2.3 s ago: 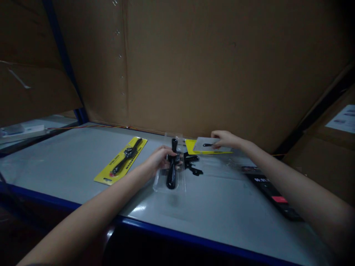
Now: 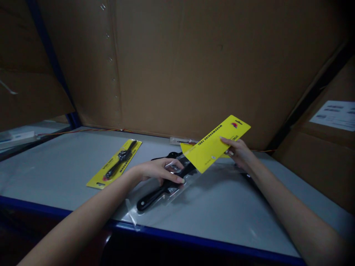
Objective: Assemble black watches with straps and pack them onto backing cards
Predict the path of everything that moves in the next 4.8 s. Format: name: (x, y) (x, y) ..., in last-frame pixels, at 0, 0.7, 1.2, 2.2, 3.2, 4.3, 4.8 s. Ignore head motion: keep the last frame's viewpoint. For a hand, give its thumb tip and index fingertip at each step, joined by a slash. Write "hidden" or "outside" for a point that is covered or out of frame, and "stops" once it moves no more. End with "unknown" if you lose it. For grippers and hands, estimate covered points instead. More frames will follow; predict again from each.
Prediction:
black tool in clear blister: (166, 184) hidden hidden hidden (138, 156) stops
yellow and gray backing card: (217, 143) (172, 174) (165, 178) (142, 145) (139, 158) stops
black two-handled tool body: hidden hidden hidden (165, 160) (167, 161) (179, 141) (176, 158)
left hand: (182, 182)/(186, 172) (184, 166)/(185, 167) (177, 169)/(181, 162) (140, 149)/(140, 142) (161, 167)/(161, 164) (175, 154)/(175, 156) (188, 152)/(190, 154)
right hand: (220, 139)/(219, 138) (201, 144)/(196, 138) (197, 146)/(194, 138) (211, 144)/(211, 139) (202, 153)/(201, 149) (203, 141)/(198, 134) (195, 150)/(197, 154)

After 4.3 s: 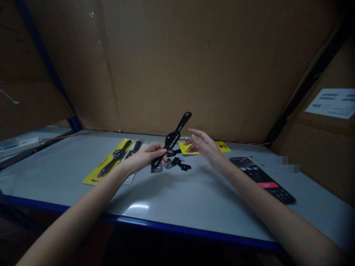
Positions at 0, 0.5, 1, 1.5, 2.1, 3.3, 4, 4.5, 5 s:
black two-handled tool body: (172, 140) (171, 156) (162, 157) (163, 161) (164, 161) (172, 172) (158, 153) (154, 151) (151, 149)
small black cap plate: (185, 167) (185, 167) (183, 170) (182, 170) (181, 164) (175, 165) (191, 153) (173, 162) hidden
left hand: (166, 152)/(167, 154) (180, 149)/(183, 151) (167, 147)/(171, 151) (171, 153)/(175, 158) (173, 155)/(176, 159) (177, 155)/(187, 169) (164, 145)/(165, 146) (159, 144)/(161, 145) (157, 143)/(159, 144)
right hand: (193, 139)/(190, 132) (187, 147)/(190, 151) (186, 174)/(188, 168) (185, 177)/(187, 173) (185, 163)/(185, 161) (177, 166)/(177, 164) (188, 150)/(189, 152) (171, 158)/(170, 155) (157, 177)/(161, 169)

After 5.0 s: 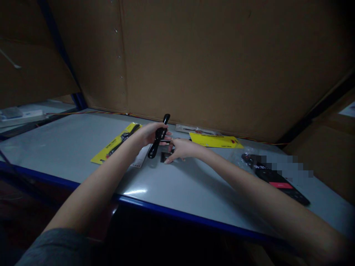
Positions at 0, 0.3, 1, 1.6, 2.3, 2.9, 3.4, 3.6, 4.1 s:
black two-handled tool body: (160, 134) (159, 134) (181, 163) (179, 162) (181, 165) (178, 161) (179, 158) (180, 159) (178, 162)
small black cap plate: hidden hidden hidden hidden hidden hidden (194, 151) (187, 151) (181, 158)
small gray metal blade: (165, 157) (165, 157) (179, 153) (179, 153) (182, 157) (180, 156) (180, 156) (180, 156) hidden
left hand: (168, 128)/(169, 130) (168, 127)/(169, 130) (188, 143)/(195, 168) (189, 142)/(194, 162) (193, 143)/(198, 170) (189, 150)/(198, 165) (188, 151)/(195, 161) (190, 142)/(198, 161) (189, 143)/(201, 167)
right hand: (165, 163)/(169, 155) (166, 164)/(170, 159) (185, 151)/(181, 151) (182, 154)/(186, 143) (185, 155)/(187, 154) (186, 157)/(189, 153) (200, 145)/(192, 135) (193, 154)/(189, 134) (183, 161)/(185, 134)

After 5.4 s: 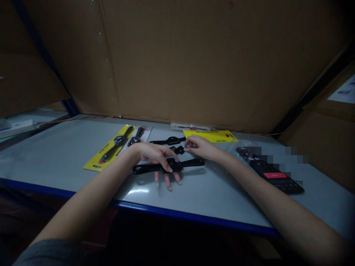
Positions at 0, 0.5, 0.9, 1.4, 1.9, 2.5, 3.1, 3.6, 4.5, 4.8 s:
black two-handled tool body: (171, 166) (171, 162) (170, 161) (172, 159) (176, 155) (178, 151) stops
small silver screw: (185, 148) (184, 139) (176, 153) (176, 150) (177, 147) (178, 146) stops
left hand: (172, 174)/(185, 175) (175, 169)/(186, 170) (177, 164)/(186, 162) (181, 164)/(186, 163) (181, 159)/(190, 151) (185, 159)/(190, 148) (184, 156)/(189, 147) stops
right hand: (187, 149)/(186, 147) (188, 141)/(184, 139) (178, 155)/(178, 155) (179, 154)/(175, 157) (180, 149)/(176, 148) (180, 147)/(179, 147) (180, 145)/(182, 146) (181, 143)/(179, 148) (180, 146)/(183, 148) (181, 146)/(182, 150)

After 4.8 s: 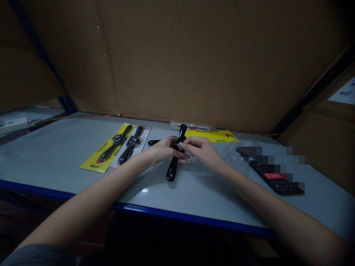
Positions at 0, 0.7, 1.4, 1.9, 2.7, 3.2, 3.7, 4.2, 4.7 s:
left hand: (186, 157)/(187, 145) (187, 158)/(187, 146) (183, 154)/(190, 142) (182, 142)/(188, 142) stops
right hand: (181, 146)/(183, 150) (184, 145)/(184, 144) (184, 143)/(186, 141) (185, 140)/(188, 149) (188, 139)/(189, 146) (184, 143)/(187, 151) (183, 145)/(186, 144) (183, 144)/(186, 142) (187, 140)/(186, 145)

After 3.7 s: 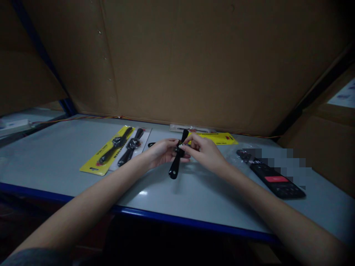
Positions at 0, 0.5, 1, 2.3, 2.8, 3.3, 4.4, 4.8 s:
black two-handled tool body: (180, 151) (180, 150) (181, 151) (181, 152) (178, 151) (172, 150) (181, 149) (183, 150)
clear plastic blister shell: hidden hidden hidden (230, 163) (230, 163) (238, 164) (177, 157) (182, 157)
left hand: (180, 143)/(188, 144) (181, 144)/(188, 143) (181, 144)/(188, 142) (181, 144)/(188, 143) (184, 146)/(186, 145) (180, 146)/(181, 144) (181, 136)/(190, 139) (178, 138)/(183, 140)
right hand: (183, 147)/(185, 147) (183, 147)/(185, 144) (186, 143)/(186, 148) (183, 145)/(187, 152) (211, 123)/(211, 128) (242, 165)/(225, 148) (197, 154)/(186, 138) (195, 155)/(182, 139)

